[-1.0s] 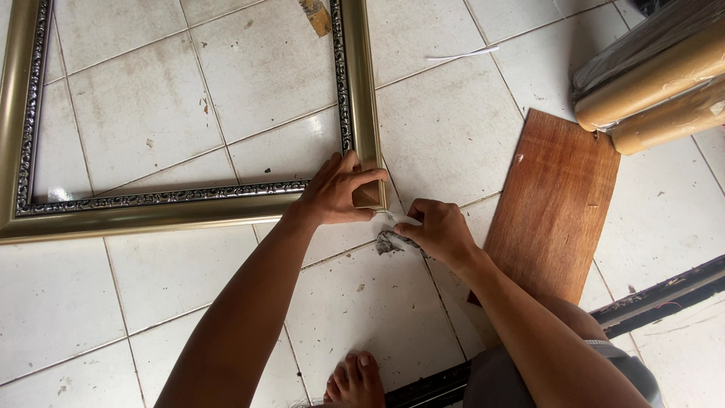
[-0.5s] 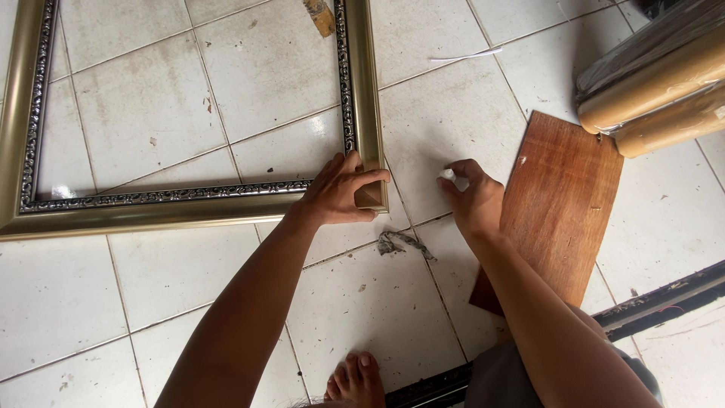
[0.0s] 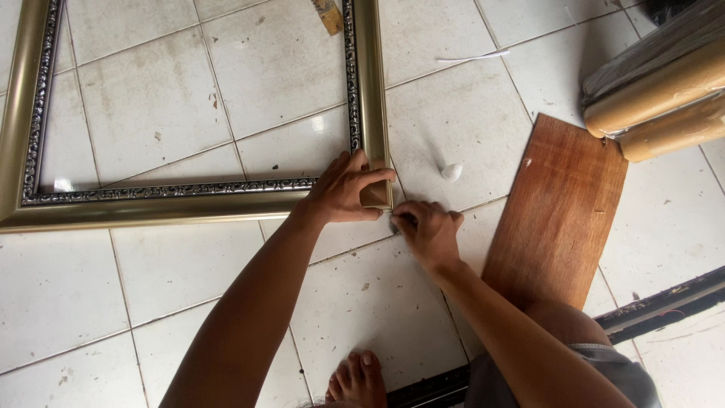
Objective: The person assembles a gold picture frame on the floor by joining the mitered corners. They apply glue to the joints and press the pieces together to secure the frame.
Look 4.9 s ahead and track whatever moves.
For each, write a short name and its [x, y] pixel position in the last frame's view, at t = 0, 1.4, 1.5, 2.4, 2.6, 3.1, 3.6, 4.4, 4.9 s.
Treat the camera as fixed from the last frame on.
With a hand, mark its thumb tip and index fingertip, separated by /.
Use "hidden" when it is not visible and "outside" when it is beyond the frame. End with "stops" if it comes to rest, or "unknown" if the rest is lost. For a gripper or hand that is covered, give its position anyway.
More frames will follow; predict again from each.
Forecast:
dirty gray rag scrap: [398, 223] [393, 221] [402, 243] [407, 250] stops
left hand: [379, 214]/[395, 173] [377, 215]/[395, 173] [377, 214]/[396, 174] [376, 215]/[395, 175] [376, 214]/[396, 175] [377, 215]/[395, 175] [378, 216]/[396, 176] [378, 215]/[397, 173] [404, 204]/[391, 202]
right hand: [398, 217]/[394, 214] [400, 210]/[395, 210] [402, 228]/[401, 231] [397, 207]/[391, 210] [385, 195]/[397, 213] [403, 194]/[412, 219] [417, 196]/[422, 219] stops

